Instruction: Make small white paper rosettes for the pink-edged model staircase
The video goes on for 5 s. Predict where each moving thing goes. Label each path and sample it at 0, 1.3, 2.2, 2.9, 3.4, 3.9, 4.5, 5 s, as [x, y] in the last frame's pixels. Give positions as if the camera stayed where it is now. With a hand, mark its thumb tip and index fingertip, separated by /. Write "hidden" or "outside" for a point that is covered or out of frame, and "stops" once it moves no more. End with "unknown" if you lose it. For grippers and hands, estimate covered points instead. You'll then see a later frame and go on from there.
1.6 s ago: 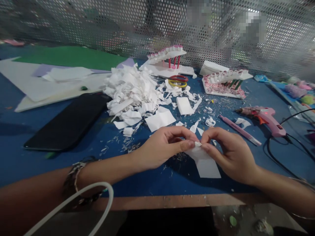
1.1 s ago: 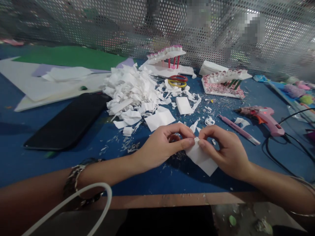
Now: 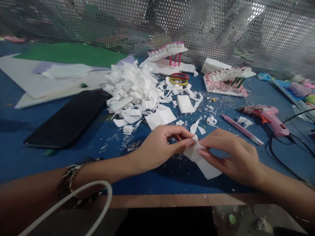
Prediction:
small white paper rosette piece: [201, 157] [196, 149] [201, 148] [200, 146] [197, 150] [198, 152] [200, 154] [200, 154]
left hand: [195, 142]/[195, 145] [197, 143]/[196, 149] [196, 144]/[198, 145] [196, 143]/[200, 141] [194, 151]/[204, 128] [192, 151]/[203, 132] [196, 143]/[196, 143] [197, 141]/[195, 145]
right hand: [202, 153]/[194, 147] [201, 145]/[199, 146] [204, 143]/[203, 146] [202, 142]/[203, 144] [199, 149]/[200, 151] [197, 152]/[195, 149] [200, 148]/[198, 139] [204, 152]/[193, 145]

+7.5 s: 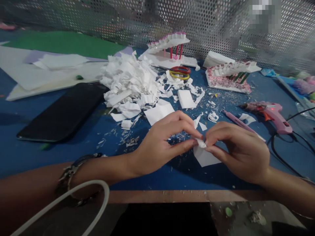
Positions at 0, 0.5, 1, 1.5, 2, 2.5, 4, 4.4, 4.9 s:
small white paper rosette piece: [203, 151] [204, 148] [203, 149] [199, 147] [198, 147] [199, 143] [202, 148] stops
left hand: [197, 142]/[201, 140] [200, 147]/[202, 145] [201, 151]/[202, 150] [201, 139]/[198, 139] [198, 138]/[198, 138] [200, 141]/[202, 142] [200, 144]/[198, 134] [197, 140]/[200, 141] [200, 148]/[199, 144]
right hand: [204, 148]/[206, 149] [204, 144]/[207, 144] [203, 148]/[207, 148] [204, 147]/[195, 145] [202, 145]/[194, 141] [205, 143]/[200, 144] [204, 146]/[206, 148] stops

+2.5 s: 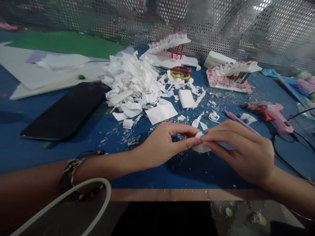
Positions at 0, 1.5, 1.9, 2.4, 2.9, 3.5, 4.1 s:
left hand: [201, 140]/[203, 141] [201, 142]/[199, 133] [198, 139]/[201, 140] [201, 147]/[200, 143] [201, 140]/[195, 137] [202, 143]/[198, 142] [202, 145]/[196, 144]
right hand: [206, 142]/[201, 142] [205, 145]/[207, 147] [205, 146]/[208, 146] [204, 146]/[209, 147] [204, 146]/[196, 142] [205, 145]/[199, 144] [205, 146]/[203, 145]

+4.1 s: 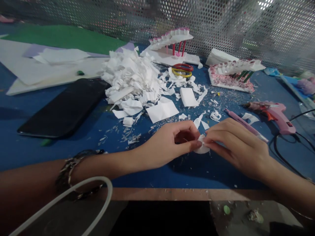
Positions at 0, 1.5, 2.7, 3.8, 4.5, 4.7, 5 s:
small white paper rosette piece: [202, 144] [204, 145] [202, 145] [203, 149] [203, 153] stops
left hand: [204, 145]/[198, 143] [204, 143]/[203, 144] [206, 145]/[202, 142] [206, 148]/[199, 146] [206, 150]/[200, 148] [206, 151]/[201, 149] [206, 153]/[202, 151]
right hand: [207, 145]/[205, 145] [208, 144]/[209, 143] [208, 147]/[212, 144] [212, 149]/[203, 144] [221, 165]/[207, 155] [216, 157]/[207, 151] [209, 153]/[210, 153]

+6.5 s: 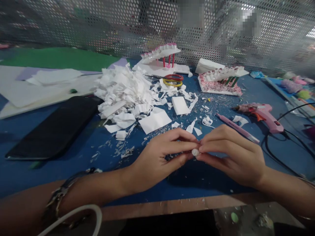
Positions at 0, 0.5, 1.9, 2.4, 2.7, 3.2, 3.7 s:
small white paper rosette piece: [195, 153] [195, 154] [193, 146] stops
left hand: [191, 155]/[203, 154] [193, 155]/[200, 156] [61, 129]/[76, 125] [49, 141]/[48, 118] [50, 141]/[49, 118] [55, 141]/[48, 117] [52, 138]/[48, 118]
right hand: [198, 157]/[199, 153] [199, 155]/[198, 157] [193, 144]/[191, 143] stops

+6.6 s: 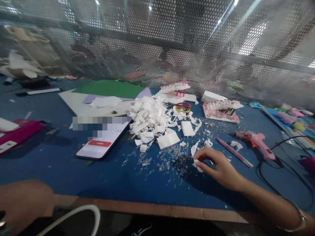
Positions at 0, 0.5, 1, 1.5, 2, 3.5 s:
small white paper rosette piece: [197, 165] [197, 164] [201, 159] [199, 157] [198, 159] [195, 154]
right hand: [196, 162]/[194, 161] [197, 163]/[195, 161] [201, 156]/[199, 154] [200, 157]/[199, 156] [199, 155]/[199, 158] [201, 153]/[199, 154]

